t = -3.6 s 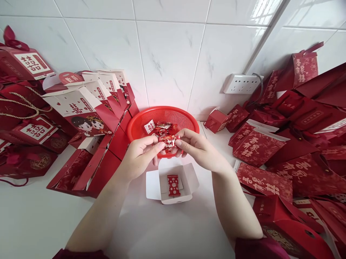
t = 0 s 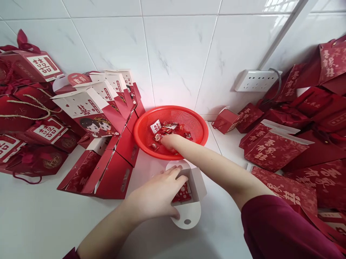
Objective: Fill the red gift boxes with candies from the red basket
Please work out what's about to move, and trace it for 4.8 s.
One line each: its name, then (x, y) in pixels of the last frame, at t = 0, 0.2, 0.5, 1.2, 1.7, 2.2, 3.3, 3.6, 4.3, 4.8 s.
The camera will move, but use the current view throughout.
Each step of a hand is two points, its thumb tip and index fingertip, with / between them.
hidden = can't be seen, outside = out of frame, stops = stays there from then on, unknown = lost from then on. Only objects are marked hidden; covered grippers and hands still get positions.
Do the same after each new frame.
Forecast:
red and white floral candy: hidden hidden (164, 138) (190, 154) (186, 147) (187, 148) (186, 148) (187, 148) (185, 148) (188, 152)
left hand: (182, 218)/(189, 186) (179, 219)/(188, 187) (184, 213)/(189, 184) (184, 160)/(184, 166) (180, 151)/(186, 149) (180, 152)/(186, 148) (179, 153)/(185, 151) (180, 153)/(181, 158) (181, 153)/(180, 162) (183, 156)/(185, 160)
right hand: (160, 151)/(159, 147) (160, 146)/(160, 142) (170, 136)/(162, 133) (195, 151)/(190, 148) (188, 158)/(184, 143) (191, 156)/(185, 146) (190, 155)/(184, 146) (185, 160)/(182, 143) (190, 144)/(191, 154) (193, 140)/(194, 156)

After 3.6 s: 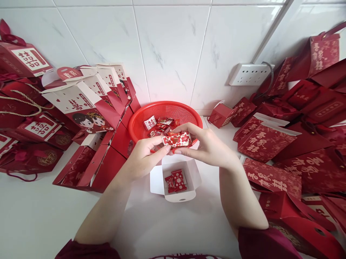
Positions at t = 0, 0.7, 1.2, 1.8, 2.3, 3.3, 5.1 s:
red gift box with white interior: (177, 179) (177, 179) (177, 179) (177, 179) (184, 190) (191, 183) hidden
red and white floral candy: (177, 140) (175, 139) (178, 143) (184, 195) (184, 195) hidden hidden
left hand: (172, 145)/(174, 151) (173, 145)/(173, 155) (175, 149)/(177, 152) (164, 166)/(156, 171) (169, 173)/(158, 180) (178, 175)/(187, 173) unknown
right hand: (176, 152)/(174, 136) (181, 136)/(182, 146) (183, 132)/(186, 148) (184, 157)/(182, 158) (196, 162)/(194, 158) (205, 212)/(193, 183) (200, 169)/(197, 158)

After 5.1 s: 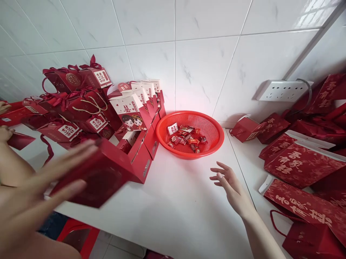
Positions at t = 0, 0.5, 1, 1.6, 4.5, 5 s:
red gift box with white interior: hidden (110, 126) (114, 127) (116, 128) (123, 122) (123, 122)
small red gift box with cord handles: (245, 129) (245, 129) (245, 129) (245, 129) hidden (221, 173)
right hand: (220, 173)/(217, 163) (215, 175)/(214, 166) (212, 177)/(213, 166) (211, 178)/(211, 167) unknown

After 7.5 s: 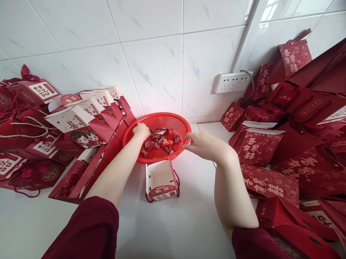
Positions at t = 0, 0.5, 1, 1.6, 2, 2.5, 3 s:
white double-happiness snack packet: (148, 132) (148, 128) (158, 146) (153, 144) (151, 145) (155, 143) (153, 147)
left hand: (150, 131)/(146, 129) (149, 127)/(145, 126) (158, 151)/(156, 157) (151, 154)/(150, 158) (144, 150)/(146, 154) (147, 150)/(151, 154) (150, 158)/(153, 153)
right hand: (184, 144)/(185, 144) (186, 143)/(186, 144) (166, 139)/(169, 145) (162, 139)/(170, 146) (158, 149)/(159, 153) (158, 149)/(165, 153) (154, 162)/(148, 154)

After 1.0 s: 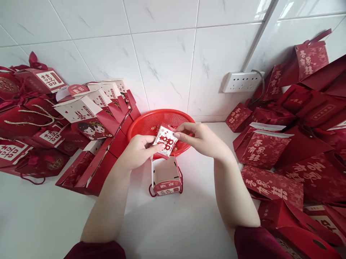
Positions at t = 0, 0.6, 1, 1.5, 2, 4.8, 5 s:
small red gift box with cord handles: (166, 176) (166, 176) (166, 176) (166, 176) (166, 176) (158, 178) (158, 178)
white double-happiness snack packet: (165, 141) (160, 138) (157, 139) (161, 137) (158, 142) (153, 177) (153, 177)
left hand: (165, 145)/(163, 152) (159, 148)/(157, 152) (153, 143)/(154, 148) (156, 144)/(159, 148) (159, 151)/(161, 147) (157, 178)/(165, 166) (157, 179)/(164, 167)
right hand: (175, 134)/(177, 140) (172, 133)/(179, 141) (168, 143)/(168, 148) (168, 143)/(174, 148) (162, 156)/(157, 147) unknown

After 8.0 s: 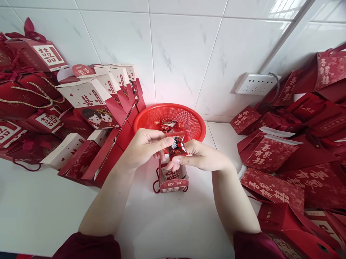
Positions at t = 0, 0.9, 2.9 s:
red candy with cartoon print: (177, 146) (177, 155) (170, 177)
left hand: (176, 140)/(171, 151) (176, 158)/(162, 165) (170, 168)/(175, 160)
right hand: (174, 162)/(166, 169) (187, 153)/(182, 154) (166, 137)/(166, 134)

